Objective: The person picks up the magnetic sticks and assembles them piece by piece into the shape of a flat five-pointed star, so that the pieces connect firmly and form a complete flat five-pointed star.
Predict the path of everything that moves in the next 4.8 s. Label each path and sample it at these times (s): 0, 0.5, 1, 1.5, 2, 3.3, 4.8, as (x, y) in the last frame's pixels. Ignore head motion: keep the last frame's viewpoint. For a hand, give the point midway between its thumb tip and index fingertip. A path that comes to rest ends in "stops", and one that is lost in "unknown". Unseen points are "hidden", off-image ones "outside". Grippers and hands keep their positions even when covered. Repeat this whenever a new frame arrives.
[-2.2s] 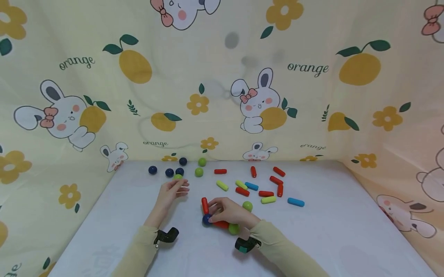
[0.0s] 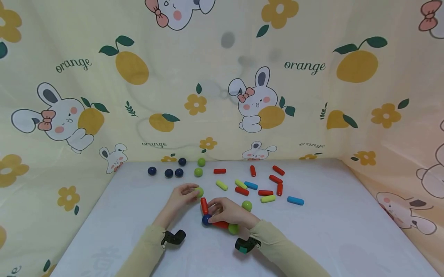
green magnetic ball: (199, 192) (201, 193) (201, 194) (203, 196) (211, 198) stops
yellow-green magnetic stick: (268, 199) (268, 199) (268, 199) (268, 199) (268, 199) (253, 194) (221, 192)
left hand: (203, 188) (207, 190) (208, 194) (210, 199) (216, 199) stops
right hand: (212, 213) (212, 213) (221, 199) (245, 203) (255, 213) (255, 194) (224, 192)

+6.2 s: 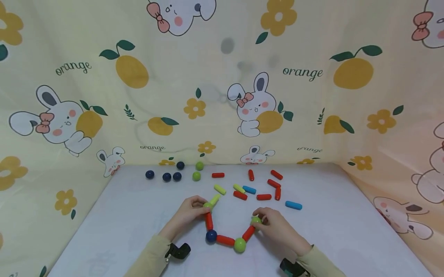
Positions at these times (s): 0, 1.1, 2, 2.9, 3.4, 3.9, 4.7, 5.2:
magnetic stick and ball assembly: (225, 241) (242, 240) (229, 244) stops
green magnetic ball: (207, 207) (207, 225) stops
yellow-green magnetic stick: (214, 200) (207, 211) stops
dark blue magnetic ball: (166, 177) (166, 177) (166, 177) (166, 177) (166, 177) (166, 177) (167, 182) (184, 185)
left hand: (213, 205) (212, 207) (207, 201) (191, 184) (168, 165) (167, 165) (173, 180) (189, 182)
right hand: (255, 220) (241, 204) (213, 221) stops

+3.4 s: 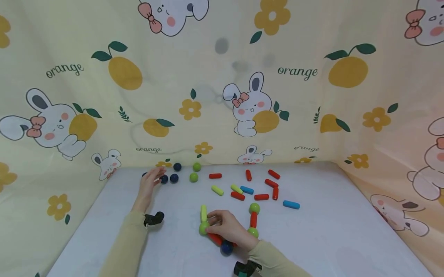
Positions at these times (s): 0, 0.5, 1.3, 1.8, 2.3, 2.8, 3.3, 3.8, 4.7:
magnetic stick and ball assembly: (228, 245) (228, 245) (228, 246) (228, 245) (228, 245) (238, 242) (240, 240) (237, 244) (237, 245)
dark blue magnetic ball: (164, 179) (164, 179) (164, 184) (181, 187) (201, 199) (203, 200) (207, 198) (211, 198) (212, 199)
left hand: (165, 167) (164, 167) (170, 182) (186, 184) (206, 195) (209, 202) (212, 200) (214, 199) (216, 200)
right hand: (209, 223) (209, 223) (209, 223) (209, 223) (209, 223) (214, 217) (249, 194) (253, 205) (240, 198)

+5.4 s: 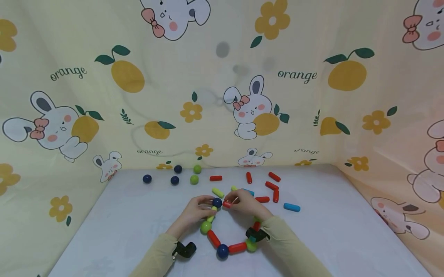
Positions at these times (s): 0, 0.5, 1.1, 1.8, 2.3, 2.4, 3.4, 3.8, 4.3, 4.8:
magnetic stick and ball assembly: (237, 248) (237, 248) (237, 250) (240, 250) (240, 250) (240, 249) (240, 251) (240, 251) (240, 252) (228, 250)
green magnetic ball: (206, 228) (206, 228) (205, 230) (202, 237) (202, 237) (203, 236) (208, 235) (208, 234) (209, 233) (203, 226)
yellow-green magnetic stick: (212, 215) (212, 216) (210, 216) (205, 224) (205, 224) (207, 223) (213, 223) (214, 223) (216, 221) (211, 216)
dark blue magnetic ball: (217, 202) (217, 204) (215, 205) (208, 209) (210, 209) (210, 208) (218, 208) (221, 210) (221, 210) (218, 206)
red magnetic stick: (229, 205) (229, 209) (227, 210) (220, 212) (221, 211) (222, 208) (232, 211) (233, 213) (233, 214) (230, 212)
left hand: (220, 204) (221, 204) (220, 206) (217, 210) (220, 212) (222, 210) (231, 210) (225, 208) (213, 225) (209, 225)
right hand: (230, 204) (235, 203) (258, 216) (261, 212) (261, 215) (259, 213) (246, 210) (248, 213) (249, 213) (244, 214)

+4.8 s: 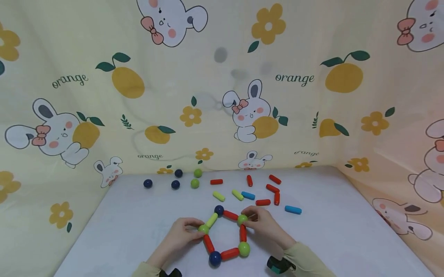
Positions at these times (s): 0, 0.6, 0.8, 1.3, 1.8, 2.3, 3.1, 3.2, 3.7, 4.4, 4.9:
magnetic stick and ball assembly: (230, 254) (209, 246) (209, 246) (205, 244) stops
green magnetic ball: (204, 230) (189, 221) (189, 221) (185, 220) stops
yellow-green magnetic stick: (212, 220) (199, 213) (198, 213) (194, 211) stops
dark blue magnetic ball: (219, 210) (207, 204) (207, 204) (202, 203) stops
red magnetic stick: (231, 215) (217, 211) (217, 210) (213, 209) stops
red magnetic stick: (263, 202) (263, 202) (263, 202) (263, 203) (248, 212) (235, 217) stops
light blue magnetic stick: (293, 209) (293, 209) (293, 209) (293, 209) (293, 209) (293, 209) (293, 209) (292, 209) (286, 216) (247, 229) (233, 235)
left hand: (210, 229) (194, 220) (194, 220) (190, 218) stops
right hand: (245, 218) (237, 214) (242, 214) (264, 200) (249, 212) (236, 216) (288, 204) (291, 207) (289, 214) (249, 228) (235, 234)

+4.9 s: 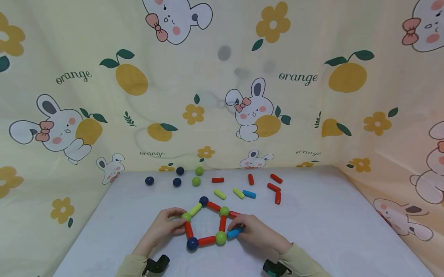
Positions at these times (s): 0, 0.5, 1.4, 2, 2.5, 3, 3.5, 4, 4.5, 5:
magnetic stick and ball assembly: (207, 241) (207, 241) (209, 241) (239, 228) (247, 224) (249, 220) (245, 214) (241, 214) stops
green magnetic ball: (186, 217) (186, 217) (186, 220) (212, 247) (238, 257) (251, 255) (260, 245) stops
yellow-green magnetic stick: (195, 209) (195, 210) (195, 210) (204, 235) (223, 252) (236, 255) (247, 251) stops
dark blue magnetic ball: (204, 201) (204, 201) (202, 201) (198, 223) (209, 247) (220, 254) (232, 257) stops
red magnetic stick: (214, 206) (214, 206) (213, 206) (207, 215) (211, 231) (218, 238) (224, 242) (223, 245) stops
red magnetic stick: (234, 215) (234, 215) (236, 213) (222, 198) (213, 207) (212, 213) (208, 221) (205, 224) stops
light blue magnetic stick: (234, 232) (234, 233) (237, 227) (237, 203) (230, 204) (227, 206) (221, 208) (217, 210) stops
left hand: (191, 216) (191, 216) (195, 206) (200, 219) (211, 236) (219, 241) (228, 243) (192, 185) (178, 170) (186, 177)
right hand: (236, 232) (239, 225) (229, 238) (249, 212) (255, 216) (262, 223) (259, 213) (256, 213) stops

